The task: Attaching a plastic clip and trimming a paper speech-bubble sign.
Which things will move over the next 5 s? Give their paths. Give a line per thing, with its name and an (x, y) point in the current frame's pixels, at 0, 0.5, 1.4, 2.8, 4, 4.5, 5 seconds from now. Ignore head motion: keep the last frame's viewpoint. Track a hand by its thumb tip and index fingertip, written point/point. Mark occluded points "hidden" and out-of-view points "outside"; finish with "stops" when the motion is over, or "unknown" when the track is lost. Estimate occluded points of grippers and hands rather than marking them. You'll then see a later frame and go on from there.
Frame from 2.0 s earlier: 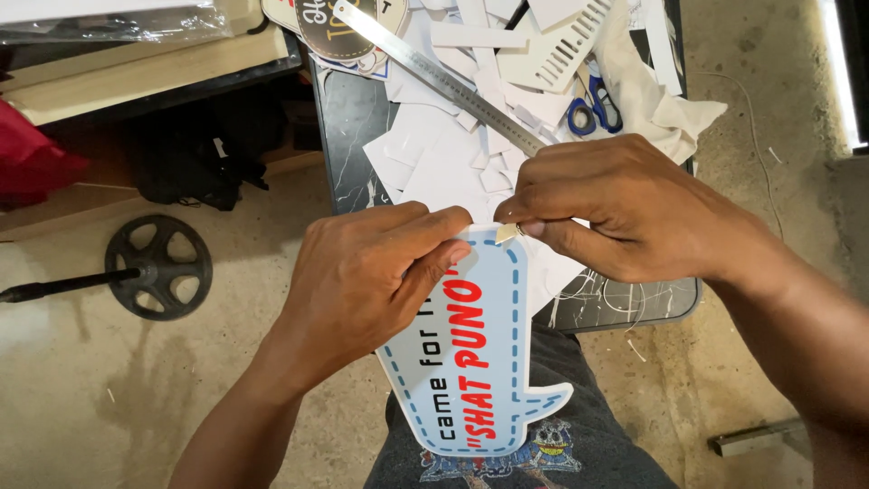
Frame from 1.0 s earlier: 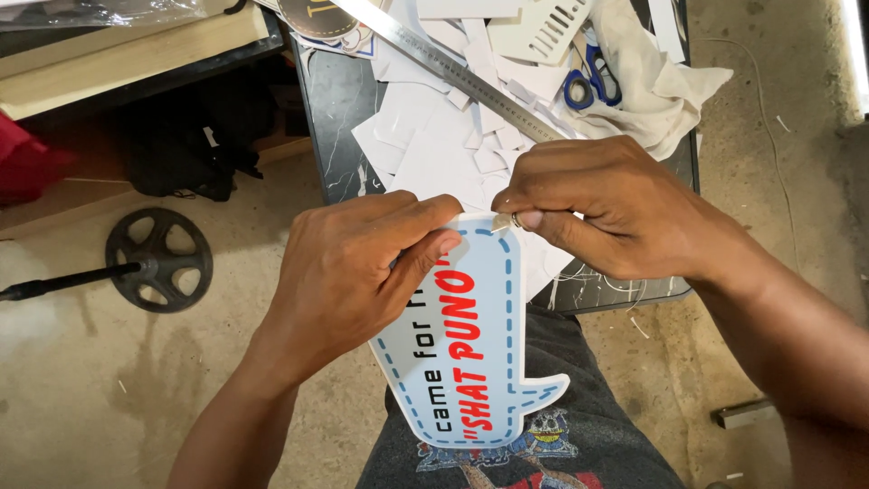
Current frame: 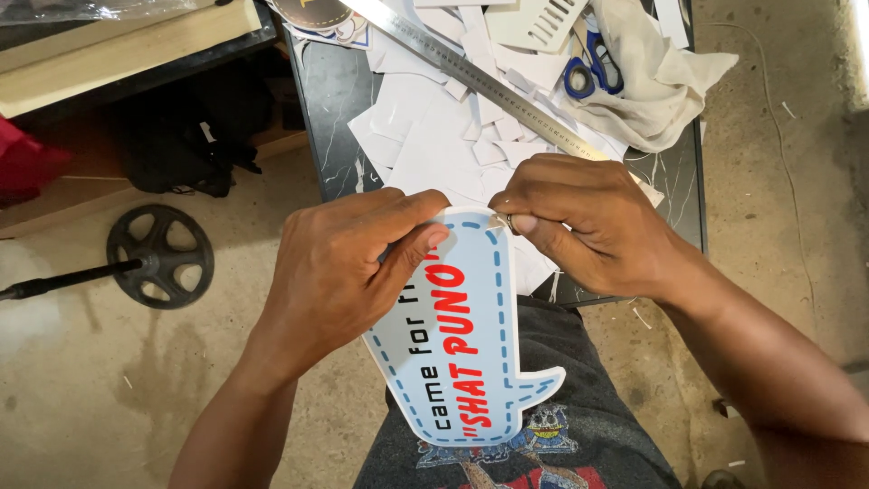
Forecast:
yellow and black utility knife: (508, 221) (506, 224) (496, 238) (491, 238) (492, 228) (492, 252) (532, 236)
left hand: (444, 230)/(444, 204) (441, 225)/(438, 202) (424, 225)/(418, 206) (420, 229)/(418, 210) (424, 229)/(422, 207) (417, 225)/(416, 207) (422, 221)/(420, 202)
right hand: (511, 223)/(499, 211) (515, 226)/(498, 216) (502, 234)/(492, 227) (496, 240)/(478, 241) (496, 226)/(485, 224) (497, 252)/(494, 251) (475, 258)/(502, 207)

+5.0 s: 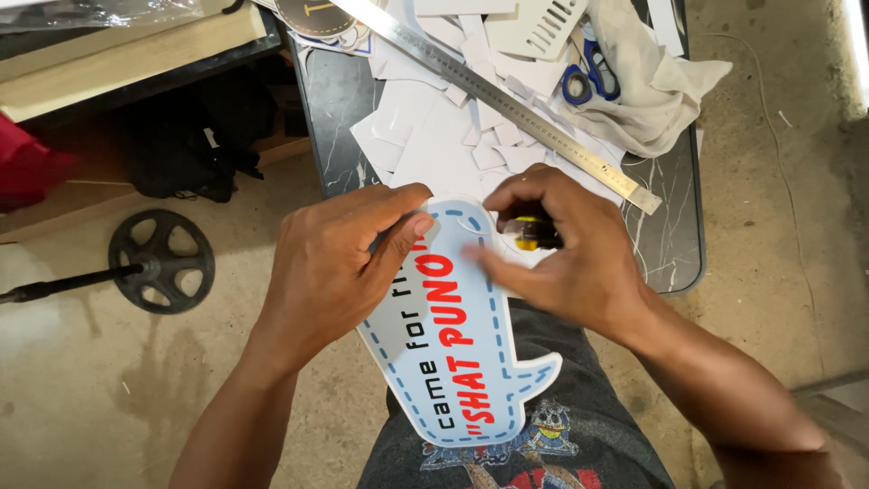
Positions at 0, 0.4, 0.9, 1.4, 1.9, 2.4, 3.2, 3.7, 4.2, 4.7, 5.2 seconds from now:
yellow and black utility knife: (532, 234) (554, 171) (493, 204) (494, 215) (558, 160) (492, 202) (496, 209) (501, 229) (493, 216) (492, 214) (492, 222)
right hand: (477, 255)/(503, 206) (545, 172)/(554, 139) (502, 201)/(491, 195) (503, 213)/(488, 202) (526, 172)/(519, 174) (498, 204)/(493, 198) (501, 208)/(495, 205) (506, 226)/(501, 228) (500, 212)/(492, 209) (496, 212)/(497, 212) (498, 223)/(493, 217)

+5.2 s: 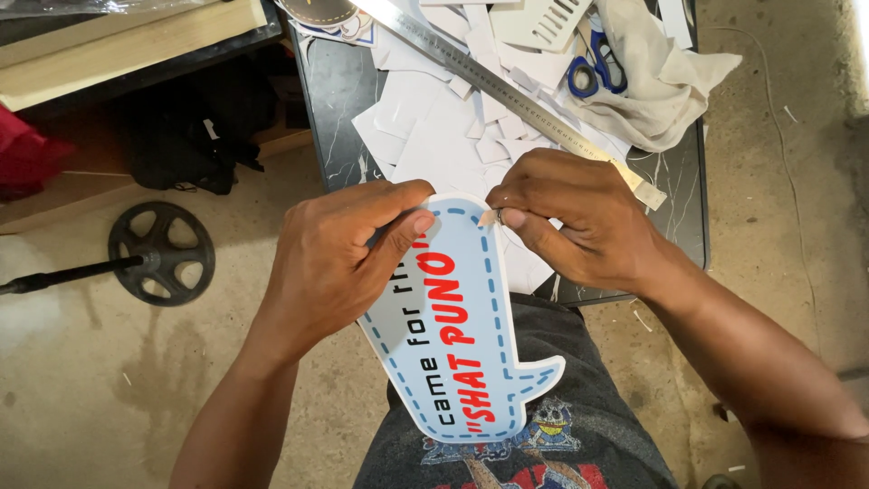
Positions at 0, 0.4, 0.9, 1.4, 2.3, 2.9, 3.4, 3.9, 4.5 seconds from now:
yellow and black utility knife: (497, 216) (499, 220) (498, 226) (497, 236) (494, 256) (494, 274) (496, 291) (497, 305) (502, 323)
left hand: (432, 216)/(430, 195) (432, 216)/(430, 197) (430, 215)/(428, 197) (427, 214)/(425, 202) (423, 212)/(422, 200) (418, 213)/(415, 196) stops
right hand: (503, 217)/(498, 211) (505, 219)/(498, 218) (508, 226)/(499, 220) (503, 234)/(495, 228) (502, 254)/(493, 248) (501, 272)/(497, 269) (501, 290)/(497, 290) (502, 307)/(502, 303) (508, 325)/(506, 319)

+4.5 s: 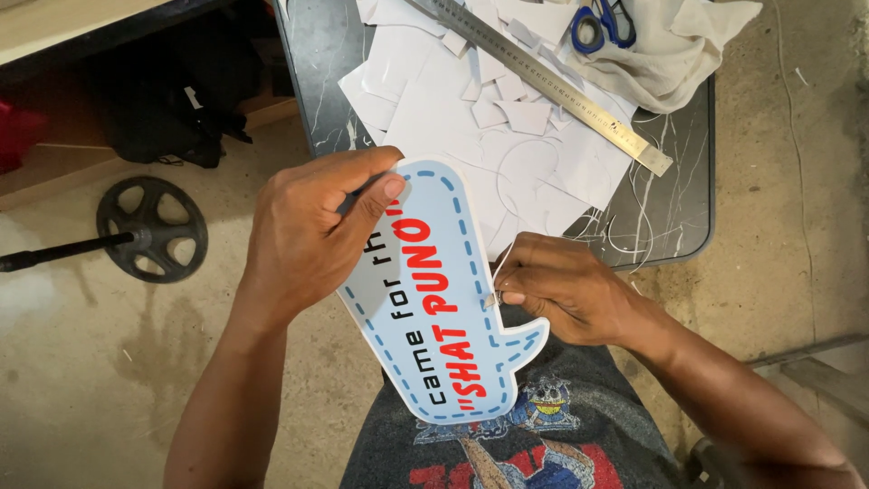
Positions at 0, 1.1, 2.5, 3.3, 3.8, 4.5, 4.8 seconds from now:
light blue speech-bubble sign: (428, 292) (431, 294) (430, 250) (429, 309) (433, 310) stops
yellow and black utility knife: (498, 297) (505, 327) (593, 239) (563, 243) (545, 235) (544, 244) (545, 247)
left hand: (399, 177)/(397, 162) (408, 180)/(404, 162) (321, 187)/(328, 181) (363, 295)/(401, 229) (375, 293)/(415, 229) (380, 296)/(419, 235) (382, 298)/(421, 236)
right hand: (505, 300)/(502, 294) (529, 320)/(512, 318) (571, 230)/(561, 185) (548, 245)/(526, 201) (558, 249)/(527, 206) (561, 258)/(528, 215) (559, 260)/(527, 219)

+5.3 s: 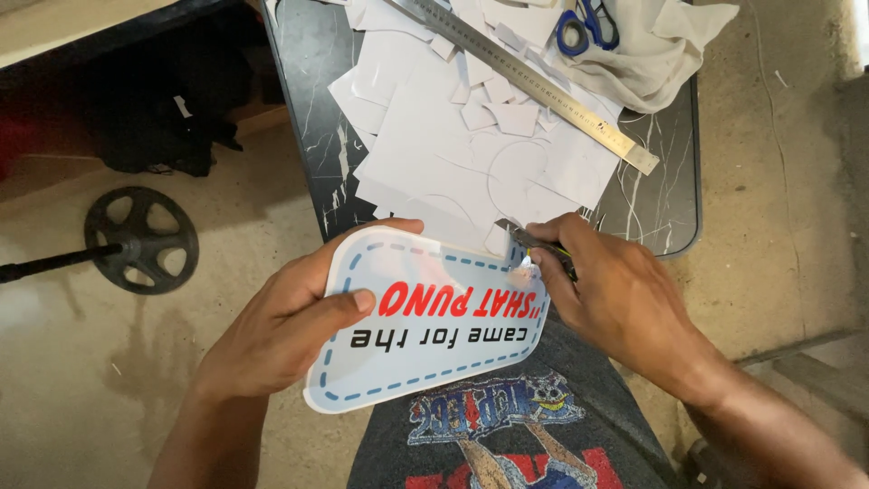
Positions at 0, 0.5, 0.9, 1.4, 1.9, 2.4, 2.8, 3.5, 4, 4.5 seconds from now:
light blue speech-bubble sign: (424, 316) (422, 318) (423, 319) (426, 323) (427, 330) (428, 332) (429, 325) (423, 310) (430, 307) (422, 341)
yellow and black utility knife: (549, 251) (545, 260) (540, 264) (535, 270) (534, 277) (536, 276) (554, 269) (538, 271) (601, 150) (544, 299)
left hand: (367, 301)/(405, 237) (368, 301)/(406, 238) (368, 301)/(406, 237) (368, 310)/(408, 243) (372, 315)/(408, 249) (376, 314)/(407, 246) (373, 308)/(403, 244) (359, 294)/(391, 232) (347, 292)/(382, 230) (350, 342)/(377, 273)
right hand: (538, 258)/(541, 232) (534, 265)/(534, 245) (533, 271)/(534, 251) (529, 277)/(529, 256) (529, 283)/(532, 266) (531, 288)/(529, 262) (534, 268)/(532, 248) (522, 279)/(505, 248) (584, 175)/(600, 147) (537, 317)/(544, 261)

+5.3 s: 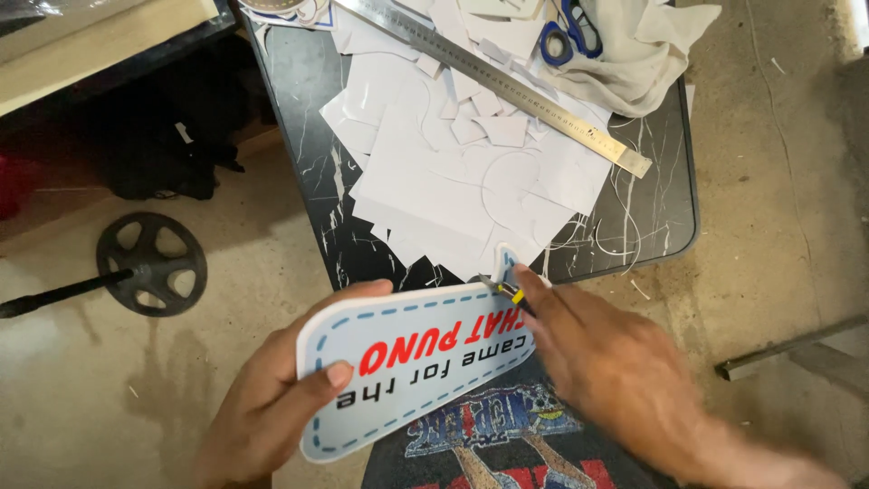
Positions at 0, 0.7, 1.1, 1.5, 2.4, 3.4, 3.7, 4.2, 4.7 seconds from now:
light blue speech-bubble sign: (415, 363) (431, 334) (429, 337) (424, 339) (435, 139) (500, 162) (501, 159) (496, 153) (472, 135)
yellow and black utility knife: (521, 300) (582, 260) (578, 261) (573, 258) (529, 263) (494, 319) (495, 322) (496, 319) (498, 306)
left hand: (350, 366)/(375, 299) (317, 307)/(367, 241) (312, 310)/(362, 246) (302, 312)/(356, 247) (390, 286)/(378, 227) (393, 286)/(394, 229) (396, 286)/(403, 228) (393, 288)/(393, 231) (386, 285)/(375, 225)
right hand: (533, 332)/(527, 266) (549, 279)/(539, 228) (547, 275)/(535, 226) (543, 278)/(532, 224) (534, 264)/(502, 243) (510, 321)/(491, 305) (515, 323)/(494, 310) (520, 326)/(488, 300) (519, 311)/(487, 282)

